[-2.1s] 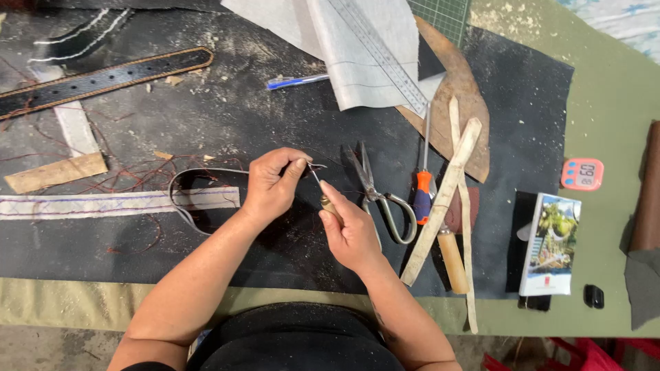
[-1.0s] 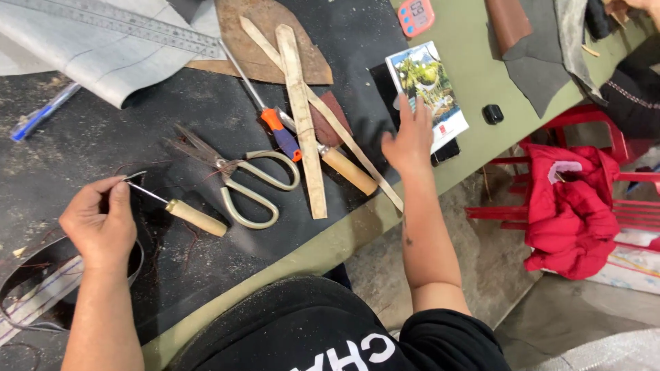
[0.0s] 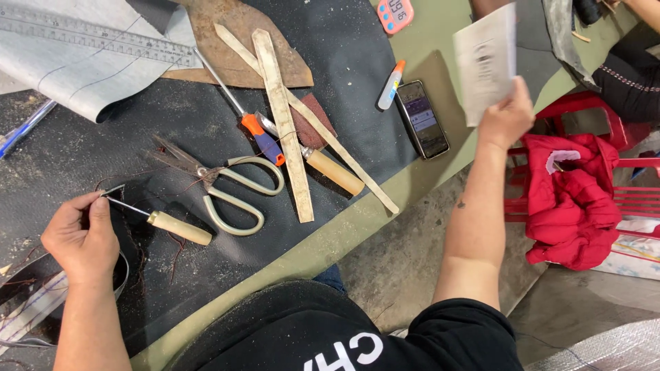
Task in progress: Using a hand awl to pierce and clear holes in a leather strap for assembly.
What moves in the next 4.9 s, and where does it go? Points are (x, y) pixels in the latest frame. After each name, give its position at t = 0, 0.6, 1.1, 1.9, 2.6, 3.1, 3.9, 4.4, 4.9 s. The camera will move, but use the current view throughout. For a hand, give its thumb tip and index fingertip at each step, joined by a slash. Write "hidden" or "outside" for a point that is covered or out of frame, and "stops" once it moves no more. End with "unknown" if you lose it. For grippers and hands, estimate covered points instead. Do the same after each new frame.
awl with pale wooden handle: (165, 222) (175, 220) (134, 206) (130, 213) (150, 212) (141, 214) (148, 212) (178, 158) (197, 139)
plain dark leather strap: (52, 289) (53, 287) (45, 298) (40, 295) (37, 299) (37, 300) (41, 296) (42, 294) (52, 292)
booklet with landscape photo cover: (486, 64) (424, 95) stops
left hand: (98, 199)/(100, 195) (111, 199)/(112, 193) (71, 193)/(76, 186) (74, 198)/(85, 194) (74, 197)/(84, 193) (67, 199)/(77, 194) (74, 200)/(84, 199) (100, 200)/(93, 193) (106, 197)/(95, 191)
right hand: (508, 104)/(509, 80) (239, 162)/(236, 151) (140, 221)/(120, 196) (136, 222)/(109, 205) (146, 210)/(127, 201) (150, 225)/(128, 208) (155, 224)/(134, 204) (174, 174)/(165, 151) (202, 146)/(199, 125)

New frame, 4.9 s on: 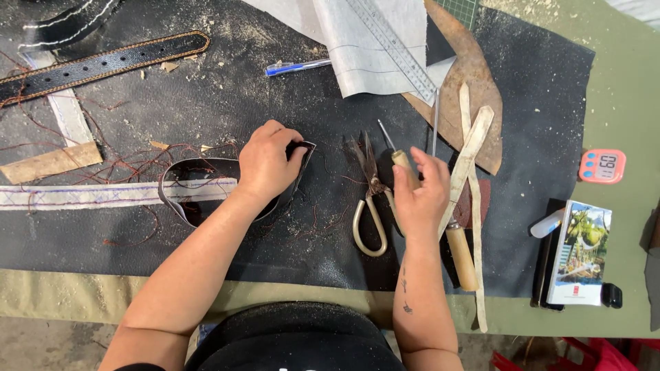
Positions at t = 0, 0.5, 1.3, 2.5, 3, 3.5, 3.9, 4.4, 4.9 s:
awl with pale wooden handle: (400, 160) (406, 158) (406, 158) (416, 169) (326, 182) (326, 179) (322, 178) (323, 177) (311, 187)
reddish-brown stitching thread: hidden (332, 154) (355, 156) (329, 162) hidden hidden hidden hidden hidden
right hand: (400, 168)/(412, 152) (349, 169)/(353, 163) (420, 178)/(415, 157) (414, 180)/(415, 167) (331, 199)/(330, 174) (332, 194)/(329, 169) (328, 193)/(325, 169) (330, 191)/(329, 168) (314, 194)/(315, 171)

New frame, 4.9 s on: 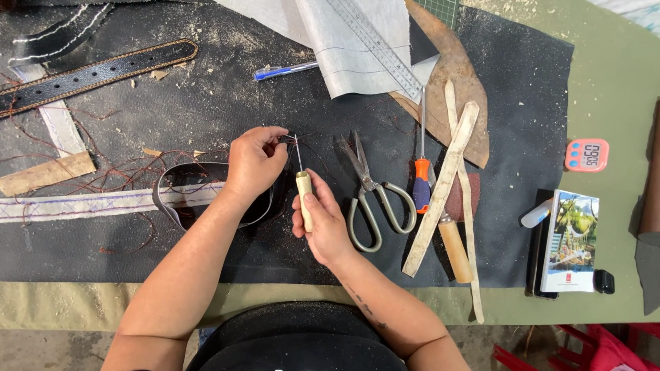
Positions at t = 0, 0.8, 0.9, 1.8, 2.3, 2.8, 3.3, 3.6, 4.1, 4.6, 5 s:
right hand: (306, 194)/(307, 172) (304, 200)/(304, 179) (303, 199)/(304, 179) (301, 203)/(299, 184) (300, 197)/(302, 176) (299, 202)/(308, 177) (306, 205)/(313, 175) stops

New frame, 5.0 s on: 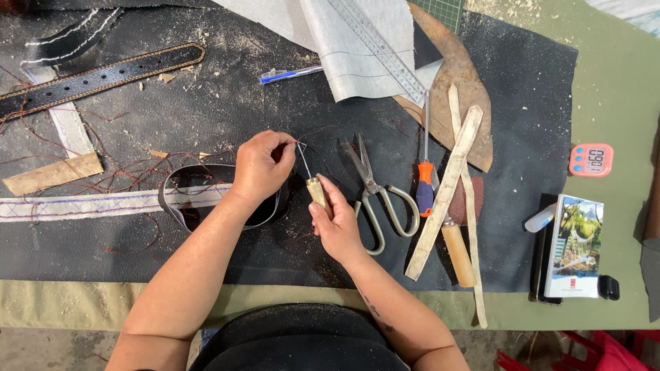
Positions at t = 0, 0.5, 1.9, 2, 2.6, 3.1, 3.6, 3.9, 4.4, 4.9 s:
awl with pale wooden handle: (313, 185) (315, 184) (470, 174) (447, 177) (442, 181) stops
reddish-brown stitching thread: hidden hidden (330, 164) (330, 164) hidden hidden hidden (314, 155) hidden hidden
left hand: (290, 145)/(295, 142) (287, 144)/(291, 142) (285, 139)/(289, 139) (286, 140)/(290, 139) (292, 145)/(298, 129) (293, 152)/(294, 156) (307, 169)/(312, 155) (309, 162)/(310, 153) (305, 163)/(310, 159) (311, 168)/(314, 171)
right hand: (313, 206)/(319, 177) (311, 203)/(321, 172) (467, 189)/(485, 162) (438, 177)/(454, 169) (311, 166)/(313, 173) (315, 169)/(315, 180) (318, 164)/(315, 155) (318, 167)/(314, 163) (306, 175)/(304, 155) (301, 182)/(306, 157)

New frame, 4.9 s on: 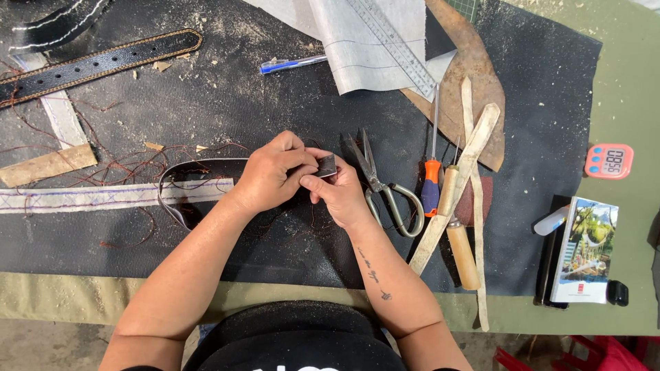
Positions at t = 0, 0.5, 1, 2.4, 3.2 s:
plain dark leather strap: (222, 188) (222, 188) (223, 187) (221, 187) (241, 196)
left hand: (312, 165)/(315, 168) (311, 161)/(309, 163) (313, 165)/(323, 159) (283, 135)/(285, 141) (243, 141)/(241, 134)
right hand: (302, 179)/(308, 152) (308, 170)/(311, 160) (308, 170)/(318, 154) (318, 164)/(318, 163) (316, 158)/(316, 164)

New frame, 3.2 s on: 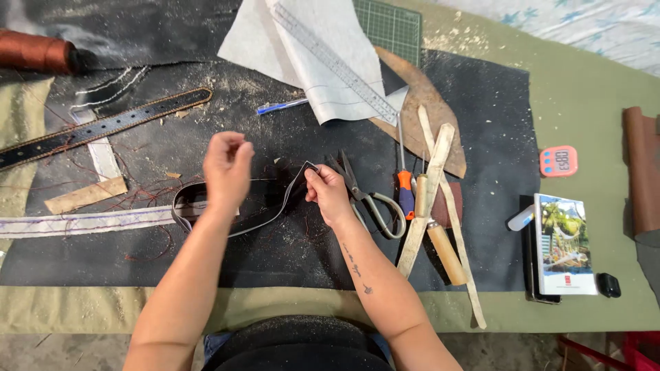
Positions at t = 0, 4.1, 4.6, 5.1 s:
plain dark leather strap: (245, 204) (245, 206) (254, 202) (263, 201)
right hand: (306, 172)/(307, 177) (309, 182)/(310, 187) (327, 177)/(326, 185) (333, 188)/(333, 194)

